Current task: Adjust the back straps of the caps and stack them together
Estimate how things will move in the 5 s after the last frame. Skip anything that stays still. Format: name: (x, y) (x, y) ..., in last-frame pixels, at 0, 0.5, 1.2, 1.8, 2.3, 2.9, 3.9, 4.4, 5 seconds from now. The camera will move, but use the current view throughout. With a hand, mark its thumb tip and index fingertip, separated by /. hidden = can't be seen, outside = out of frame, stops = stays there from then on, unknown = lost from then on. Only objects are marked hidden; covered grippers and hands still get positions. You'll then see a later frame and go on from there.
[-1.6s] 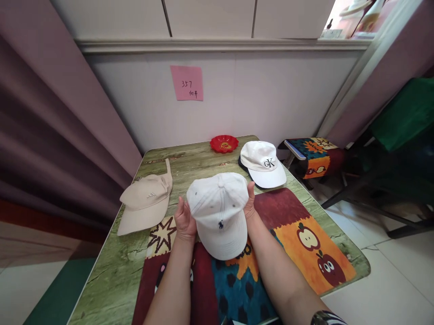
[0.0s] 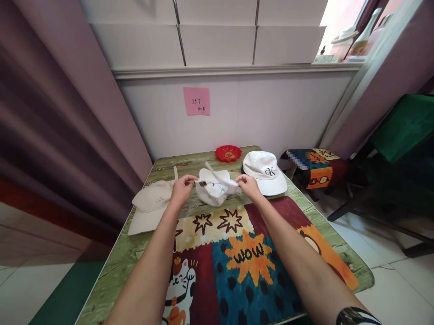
white cap with dark polo logo: (216, 187) (212, 190) (214, 204) (214, 216) stops
left hand: (197, 183)/(197, 180) (202, 199)/(205, 193) (209, 206)/(203, 198) (210, 214)/(206, 207) (213, 216)/(211, 209) (211, 217)/(202, 212) (207, 219)/(202, 216) (208, 220)/(203, 217) (211, 222)/(205, 219)
right hand: (239, 181)/(237, 180) (209, 211)/(209, 205) (230, 196)/(230, 200) (224, 200)/(225, 203) unknown

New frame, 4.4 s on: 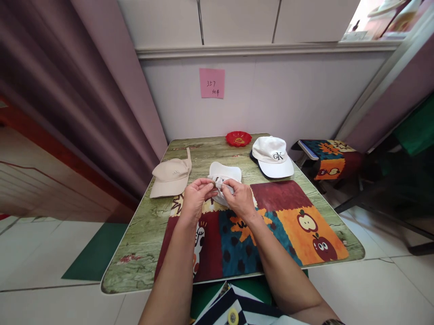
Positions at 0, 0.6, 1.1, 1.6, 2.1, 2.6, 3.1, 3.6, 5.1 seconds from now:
left hand: (216, 184)/(212, 183) (219, 186)/(214, 185) (221, 187)/(217, 185) (218, 187)/(214, 185) (213, 184)/(209, 183) (213, 185)/(210, 184) (215, 189)/(212, 193) unknown
right hand: (224, 186)/(221, 188) (223, 187)/(222, 187) (225, 187)/(223, 189) (229, 188)/(227, 190) (241, 176)/(233, 181) (233, 188)/(230, 189) (235, 189)/(231, 190) (234, 189)/(231, 191) (227, 188)/(228, 189)

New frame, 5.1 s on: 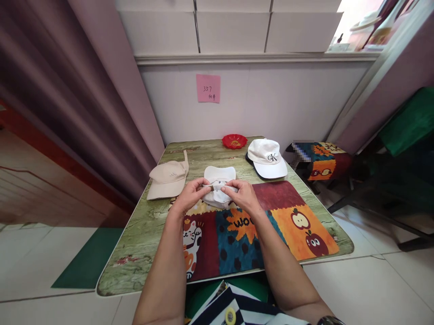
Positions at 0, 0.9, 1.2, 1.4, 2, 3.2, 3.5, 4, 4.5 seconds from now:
white cap with dark polo logo: (219, 187) (221, 191) (215, 180) (216, 199) (227, 197) (209, 186) (210, 179) (261, 116) (267, 149)
left hand: (213, 189)/(212, 190) (205, 188)/(208, 185) (190, 172)/(192, 165) (190, 175)/(196, 168) (191, 182)/(214, 172) (189, 177)/(201, 168) (188, 175)/(198, 166) (200, 175)/(211, 171) (201, 175)/(212, 171)
right hand: (223, 188)/(224, 189) (238, 187)/(232, 185) (239, 169)/(234, 170) (244, 170)/(236, 167) (258, 174)/(238, 168) (237, 179)/(220, 180) (225, 183)/(226, 179) (281, 130)/(278, 128) (281, 163)/(279, 159)

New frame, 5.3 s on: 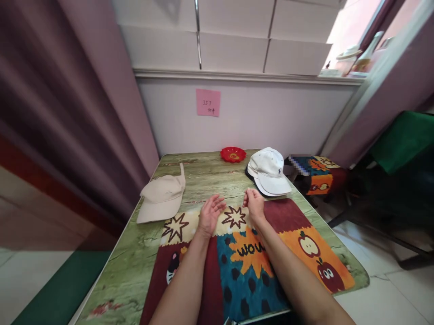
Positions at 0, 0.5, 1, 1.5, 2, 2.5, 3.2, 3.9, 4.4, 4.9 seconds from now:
beige baseball cap: (161, 197) (161, 197) (164, 199) (199, 184) (229, 196) (220, 199) (229, 193) stops
left hand: (213, 198)/(218, 197) (168, 215)/(167, 219) (156, 209)/(154, 205) (200, 201)/(199, 194) (210, 204)/(218, 201) (203, 178)/(203, 177) (216, 196)/(213, 192) (219, 185)/(215, 187) (217, 193)/(217, 193) (231, 195)/(227, 192)
right hand: (248, 189)/(246, 194) (233, 196)/(233, 200) (233, 196)/(233, 200) (237, 191)/(226, 194) (244, 190)/(235, 189) (240, 194)/(239, 187) (250, 183)/(242, 183) (239, 178)/(239, 179) (240, 181)/(238, 179) (231, 183)/(231, 186)

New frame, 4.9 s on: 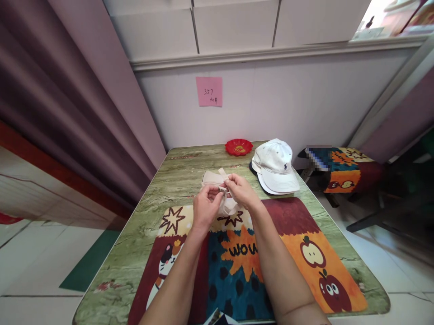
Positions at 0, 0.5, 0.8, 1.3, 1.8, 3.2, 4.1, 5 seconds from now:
left hand: (223, 194)/(220, 190) (221, 193)/(216, 192) (208, 186)/(205, 187) (203, 186)/(200, 187) (209, 188)/(206, 187) (214, 189)/(211, 187) stops
right hand: (224, 181)/(225, 184) (220, 179)/(221, 183) (221, 179)/(223, 183) (216, 185)/(215, 189) (220, 185)/(220, 190) (221, 187)/(222, 192) (224, 192)/(224, 194) (216, 194)/(218, 192)

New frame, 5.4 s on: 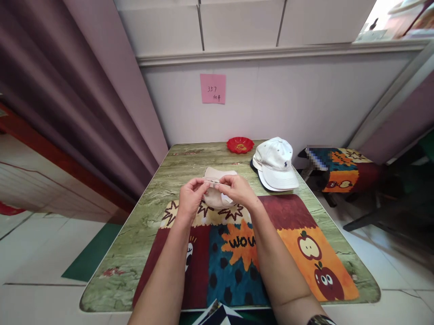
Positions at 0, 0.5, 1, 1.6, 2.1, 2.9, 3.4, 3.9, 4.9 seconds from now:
beige baseball cap: (219, 187) (219, 187) (218, 188) (217, 188) (218, 189) (223, 190) (221, 183) (218, 194) (231, 188)
left hand: (212, 183)/(209, 183) (215, 193)/(215, 190) (212, 190)/(214, 190) (214, 188)/(210, 195) (213, 190)/(209, 196) (204, 196)/(215, 185) (199, 173)/(202, 169) (186, 175)/(196, 167) (203, 181)/(211, 172)
right hand: (217, 187)/(219, 190) (217, 191)/(216, 192) (225, 185)/(224, 189) (226, 183)/(223, 187) (226, 188)/(227, 191) (250, 197)/(239, 188) (242, 167)/(241, 172) (243, 164)/(233, 165) (254, 167)/(230, 167)

